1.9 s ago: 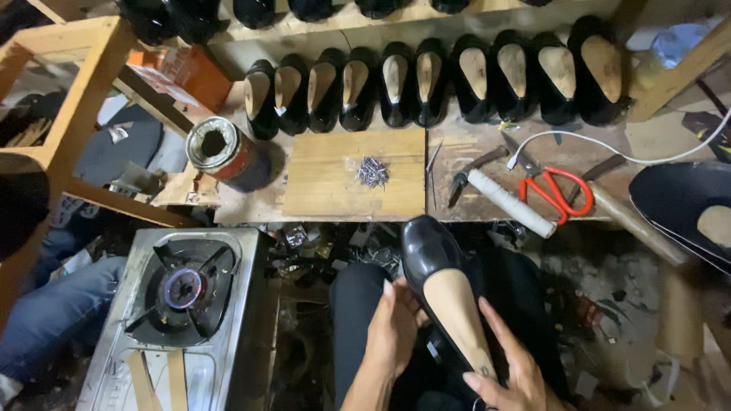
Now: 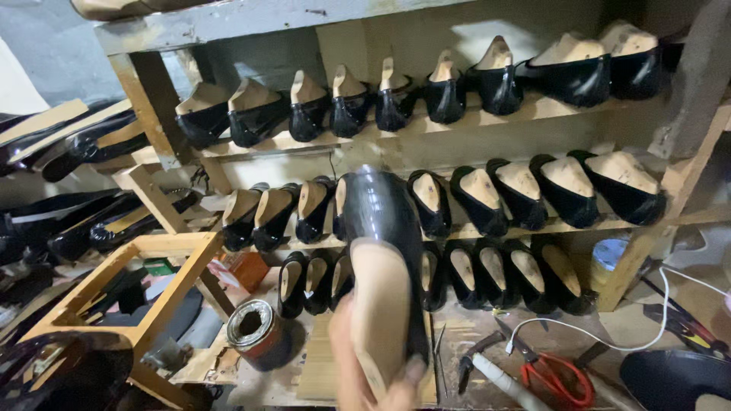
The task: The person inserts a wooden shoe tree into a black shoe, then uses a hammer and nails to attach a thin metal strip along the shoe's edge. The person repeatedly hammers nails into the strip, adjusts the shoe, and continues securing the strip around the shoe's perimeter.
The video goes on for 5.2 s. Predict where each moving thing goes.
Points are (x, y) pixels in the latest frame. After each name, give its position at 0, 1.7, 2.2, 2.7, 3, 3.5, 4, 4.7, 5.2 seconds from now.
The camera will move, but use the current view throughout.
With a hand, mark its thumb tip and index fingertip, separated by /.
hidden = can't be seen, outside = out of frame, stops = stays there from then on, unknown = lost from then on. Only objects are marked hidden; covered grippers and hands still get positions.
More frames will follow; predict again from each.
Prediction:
wooden shoe last: hidden hidden (362, 198) outside outside outside outside outside outside
glossy black shoe upper: (66, 371) (66, 371) (66, 371) (66, 371) (66, 371) (66, 371) (66, 371) (66, 371) (172, 386)

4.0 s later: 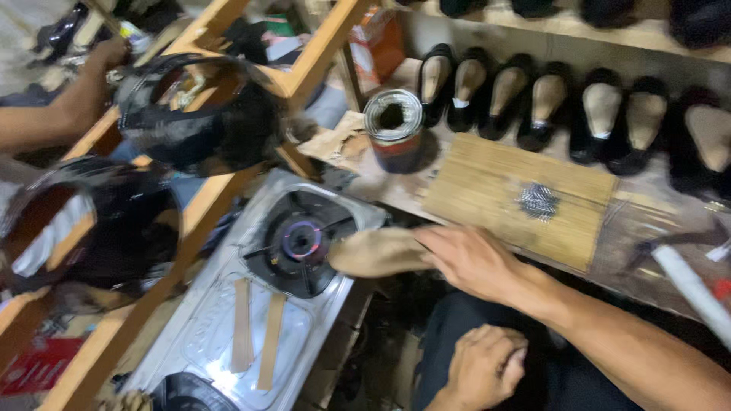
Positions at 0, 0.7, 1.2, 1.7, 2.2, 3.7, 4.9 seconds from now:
wooden shoe last: (388, 252) (592, 401) outside outside outside (570, 381) (570, 381)
glossy black shoe upper: (200, 114) (200, 114) (336, 158) (525, 359) (592, 353) (629, 377) (431, 183)
left hand: (520, 355)/(521, 347) (379, 215)/(375, 187) (512, 361)/(529, 363) outside outside/(592, 403) (481, 346)/(487, 323) (180, 333)/(123, 346)
right hand: (431, 254)/(418, 238) outside/(649, 402) outside outside outside outside (641, 278)/(653, 247)

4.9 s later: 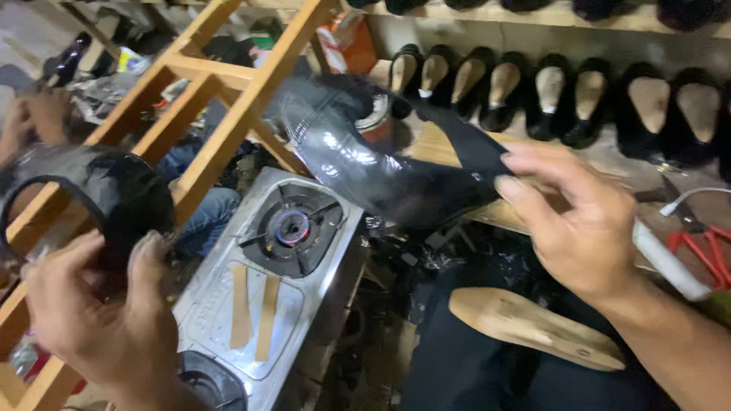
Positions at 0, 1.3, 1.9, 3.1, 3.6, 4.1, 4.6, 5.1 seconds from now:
wooden shoe last: (535, 328) (535, 328) (535, 328) (549, 352) (552, 350) stops
glossy black shoe upper: (383, 154) (473, 283) (557, 359) (552, 338) (555, 334) stops
glossy black shoe upper: (89, 205) (136, 209) hidden hidden hidden hidden hidden hidden
left hand: (156, 244)/(113, 244) (355, 275)/(368, 251) (472, 332)/(473, 333) (477, 311)/(474, 312) (480, 309)/(476, 312) (476, 307)/(471, 314) stops
right hand: (509, 186)/(513, 160) (600, 323)/(598, 302) outside/(670, 382) (659, 396)/(664, 366) (662, 393)/(667, 366) stops

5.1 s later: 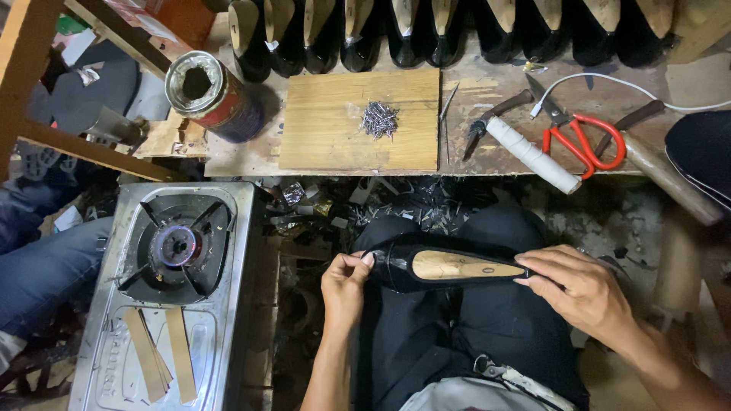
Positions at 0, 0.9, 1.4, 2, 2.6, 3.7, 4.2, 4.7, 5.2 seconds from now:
wooden shoe last: (455, 266) (465, 275) (463, 270) (465, 236) (489, 231) (444, 320) (437, 313) (462, 332) (484, 342)
glossy black shoe upper: (434, 264) (454, 268) (445, 264) (441, 241) (463, 253) (446, 328) (437, 323) (472, 353) (502, 365)
lasting pliers with white handles: (517, 380) (517, 380) (517, 380) (517, 380) (517, 380) (517, 380) (495, 387) (537, 349) (558, 386)
left hand: (369, 257)/(366, 265) (381, 271)/(380, 278) (371, 267)/(372, 274) (373, 259)/(374, 262) (403, 271)/(403, 275) (438, 301)/(443, 282) (429, 278)/(430, 266) (470, 321)/(464, 298) (505, 376)/(500, 339)
right hand: (526, 283)/(525, 260) (550, 290)/(539, 267) (542, 285)/(533, 261) (511, 279)/(516, 261) (424, 293)/(419, 270) (447, 303)/(449, 269) (488, 392)/(489, 352) (552, 378)/(547, 364) (561, 391)/(554, 387)

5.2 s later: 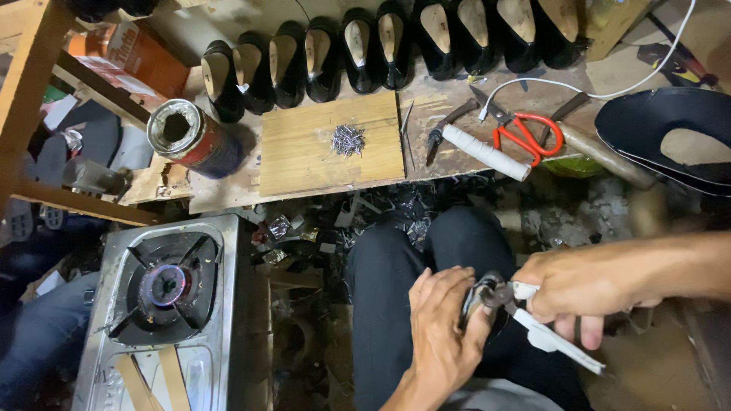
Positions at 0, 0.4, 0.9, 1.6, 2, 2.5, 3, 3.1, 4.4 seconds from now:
wooden shoe last: (474, 314) (476, 313) (478, 311) (465, 322) (472, 331) (465, 332) (471, 334) (470, 336) (450, 285)
glossy black shoe upper: (477, 303) (504, 320) (481, 302) (467, 319) (474, 327) (468, 330) (473, 331) (473, 332) (461, 279)
lasting pliers with white handles: (528, 311) (558, 319) (513, 298) (492, 297) (500, 303) (495, 304) (494, 302) (477, 295) (539, 380)
left hand: (482, 312)/(473, 280) (511, 337)/(500, 300) (478, 301)/(467, 269) (451, 287)/(459, 256) (461, 290)/(470, 264) (462, 278)/(466, 276) (459, 291)/(462, 269) (452, 305)/(459, 267) (389, 249)/(370, 205)
right hand: (532, 316)/(529, 320) (567, 320)/(567, 324) (503, 309)/(516, 309) (486, 307)/(495, 308) (498, 318)/(505, 316) (496, 320)/(502, 320) (491, 314)/(502, 330) (485, 307)/(493, 311) (528, 294)/(510, 284)

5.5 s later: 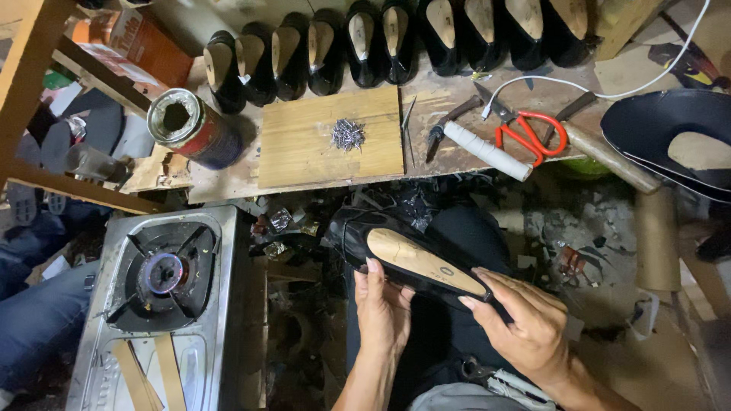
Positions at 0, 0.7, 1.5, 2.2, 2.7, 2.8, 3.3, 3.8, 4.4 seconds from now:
wooden shoe last: (420, 260) (450, 342) (456, 365) (460, 350) (438, 258) (440, 258) (429, 275) (422, 265) (430, 270)
glossy black shoe upper: (405, 257) (443, 314) (449, 328) (448, 308) (438, 258) (440, 258) (430, 273) (422, 263) (430, 267)
lasting pliers with white handles: (505, 382) (505, 382) (505, 382) (505, 382) (506, 375) (510, 341) (499, 272) (482, 244) (509, 253)
left hand: (369, 262)/(378, 248) (407, 309)/(425, 289) (411, 315)/(433, 306) (395, 299)/(467, 289) (473, 280)/(455, 240) (474, 281)/(452, 249) (471, 290)/(455, 261) (460, 274)/(445, 247) (476, 285)/(463, 260)
right hand: (470, 296)/(482, 270) (481, 305)/(474, 293) (495, 315)/(489, 317) (493, 295)/(483, 275) (507, 394)/(495, 365) (513, 359)/(504, 329) (503, 286)/(494, 281) (471, 255)/(472, 247) (505, 273)/(503, 268)

